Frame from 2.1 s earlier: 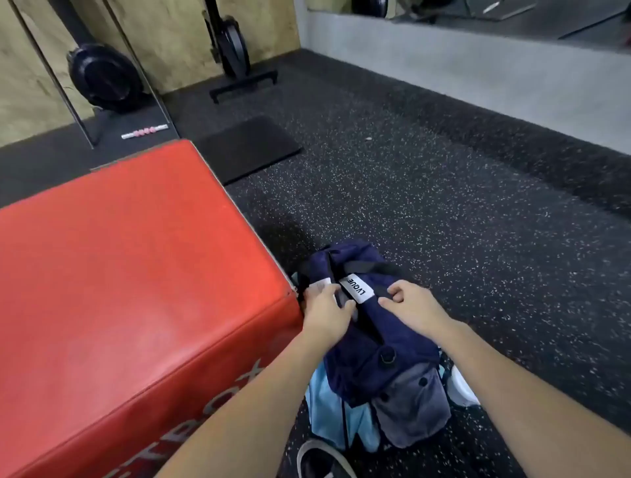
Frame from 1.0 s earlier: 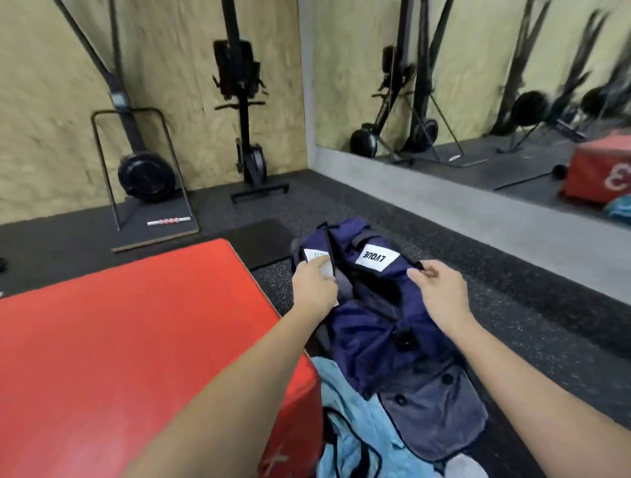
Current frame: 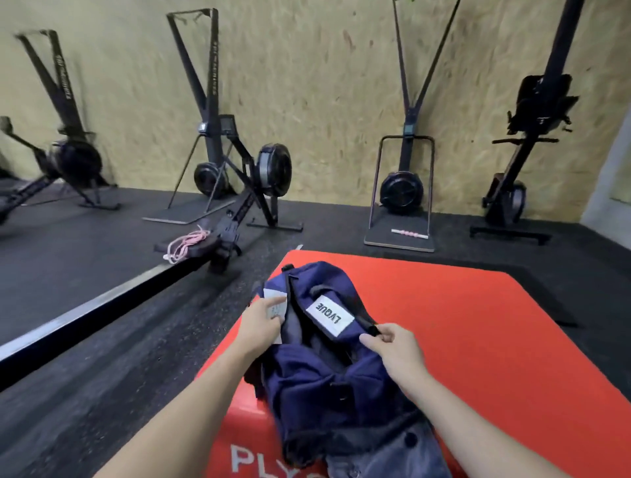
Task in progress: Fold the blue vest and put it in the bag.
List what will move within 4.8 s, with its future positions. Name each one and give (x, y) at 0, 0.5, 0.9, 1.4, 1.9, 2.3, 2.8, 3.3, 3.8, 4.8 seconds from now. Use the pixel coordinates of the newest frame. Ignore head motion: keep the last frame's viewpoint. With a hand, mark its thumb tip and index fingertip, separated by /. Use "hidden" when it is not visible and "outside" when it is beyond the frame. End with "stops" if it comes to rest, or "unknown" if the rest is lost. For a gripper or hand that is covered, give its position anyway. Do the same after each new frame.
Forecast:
navy duffel bag: (330, 365) (327, 363) (312, 350) (280, 333) (281, 342) (281, 347) (286, 334) stops
left hand: (278, 324)/(287, 301) (275, 318)/(282, 297) (260, 306)/(269, 290) (231, 284)/(247, 269) (251, 313)/(251, 291) (339, 321)/(334, 295) outside outside outside outside
right hand: (359, 341)/(368, 335) (301, 309)/(313, 333) (323, 272)/(313, 313) (352, 260)/(337, 299) (339, 284)/(331, 316) (408, 321)/(409, 335) outside outside outside outside

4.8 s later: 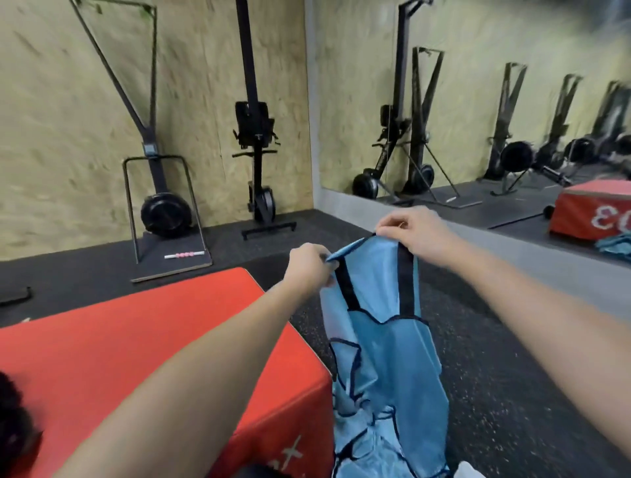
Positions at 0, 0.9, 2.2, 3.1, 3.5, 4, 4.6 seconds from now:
light blue vest with black trim: (385, 355) (181, 257) (168, 357) (159, 359) (160, 354) (156, 382) (175, 387)
left hand: (334, 267)/(332, 272) (117, 149)/(104, 153) (159, 370)/(161, 348) (107, 367)/(113, 368) (43, 383)/(50, 381) outside (146, 391)/(147, 374)
right hand: (377, 233)/(374, 238) (246, 159)/(250, 163) (167, 365)/(161, 359) (174, 361)/(171, 356) (232, 335)/(226, 332) (246, 394)/(245, 391) (195, 365)/(186, 357)

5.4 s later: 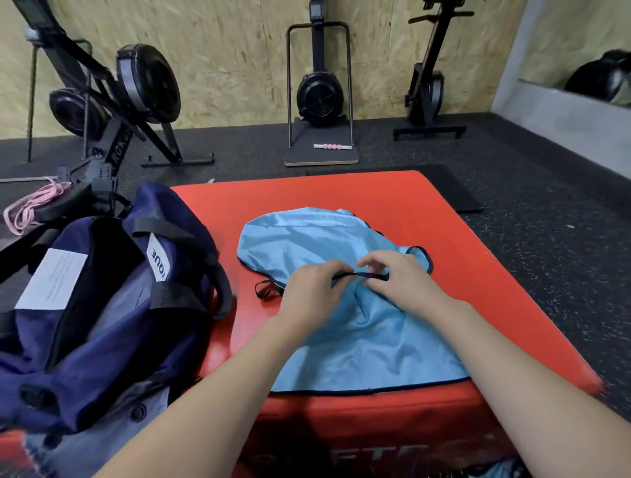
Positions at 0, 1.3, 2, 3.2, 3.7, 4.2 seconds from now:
light blue vest with black trim: (345, 301) (340, 319) (337, 306) (591, 157) (393, 274) (345, 275)
left hand: (352, 275)/(350, 272) (239, 387)/(263, 385) (250, 379)/(257, 375) unknown
right hand: (366, 281)/(358, 267) (476, 380)/(460, 372) (473, 363)/(463, 358) unknown

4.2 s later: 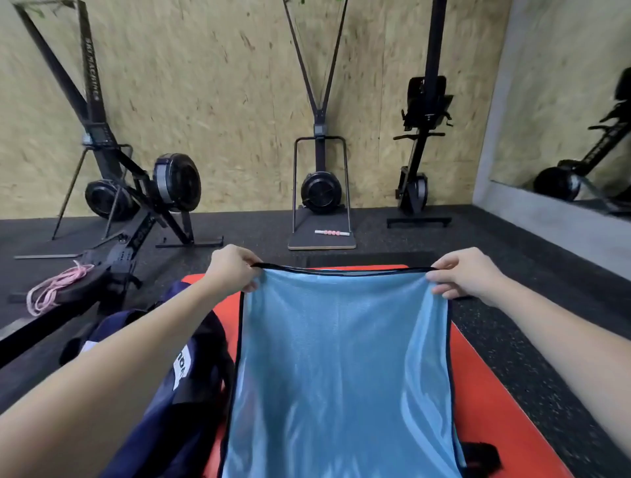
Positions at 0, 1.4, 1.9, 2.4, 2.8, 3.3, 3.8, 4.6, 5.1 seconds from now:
light blue vest with black trim: (340, 375) (348, 411) (368, 417) (361, 411) (369, 430) (356, 433) (354, 414) (345, 405) (344, 408)
left hand: (252, 273)/(258, 270) (215, 453)/(221, 455) (245, 372)/(262, 350) (322, 434)/(304, 395) (320, 429)/(300, 397) (285, 353)/(278, 339) (296, 333)/(291, 327) (293, 309)/(279, 293) (281, 302)/(283, 290)
right hand: (430, 284)/(435, 275) (484, 468)/(481, 463) (465, 368)/(457, 365) (404, 443)/(408, 397) (384, 414)/(402, 397) (299, 332)/(302, 327) (306, 315)/(313, 317) (310, 302)/(307, 307) (305, 302)/(307, 306)

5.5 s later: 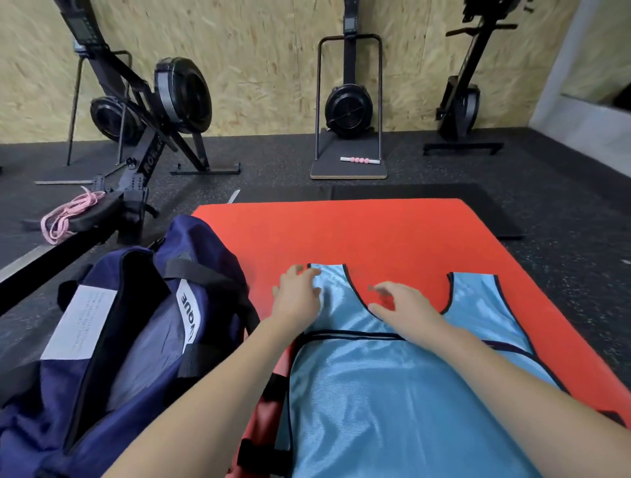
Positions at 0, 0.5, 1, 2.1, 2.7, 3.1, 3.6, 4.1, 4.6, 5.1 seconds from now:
light blue vest with black trim: (414, 384) (428, 403) (431, 405) (423, 366) (419, 346) (422, 347) (426, 359) stops
left hand: (315, 287)/(318, 271) (325, 344)/(331, 336) (325, 344)/(330, 337) (313, 299)/(313, 280) (325, 280)/(318, 261) (385, 375)/(367, 341) (357, 384)/(335, 341) (365, 378)/(340, 341) (366, 377)/(340, 338) (361, 389)/(337, 364)
right hand: (370, 304)/(372, 287) (493, 355)/(485, 330) (507, 359)/(503, 348) (501, 315)/(503, 306) (481, 280)/(495, 268) (462, 398)/(460, 351) (531, 414)/(538, 399) (571, 429)/(581, 448) (606, 401)/(602, 400) (600, 439)/(577, 410)

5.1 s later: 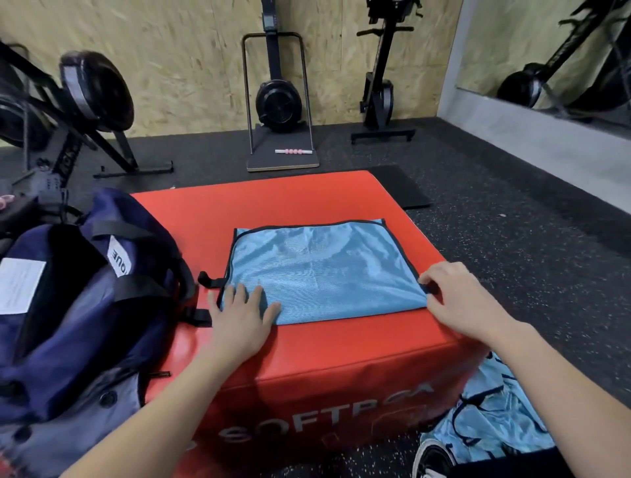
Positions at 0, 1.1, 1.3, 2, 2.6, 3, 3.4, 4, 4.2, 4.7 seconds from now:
light blue vest with black trim: (320, 271) (318, 268) (311, 275) (313, 288) (325, 340) (318, 317) (319, 313) (307, 313) (309, 314) (322, 315)
left hand: (275, 303)/(259, 293) (249, 274)/(240, 263) (246, 299)/(241, 293) (267, 388)/(259, 355) (250, 326)/(249, 333) (240, 280)/(239, 286) (247, 278)/(240, 280) (262, 286)/(250, 259) (264, 285)/(259, 261) (270, 282)/(265, 274)
right hand: (430, 299)/(418, 286) (273, 332)/(280, 338) (244, 334)/(252, 327) (387, 365)/(388, 350) (391, 316)/(390, 320) (357, 257)/(354, 261) (351, 263)/(354, 260) (288, 299)/(285, 277) (285, 299)/(283, 275) (332, 268)/(332, 263)

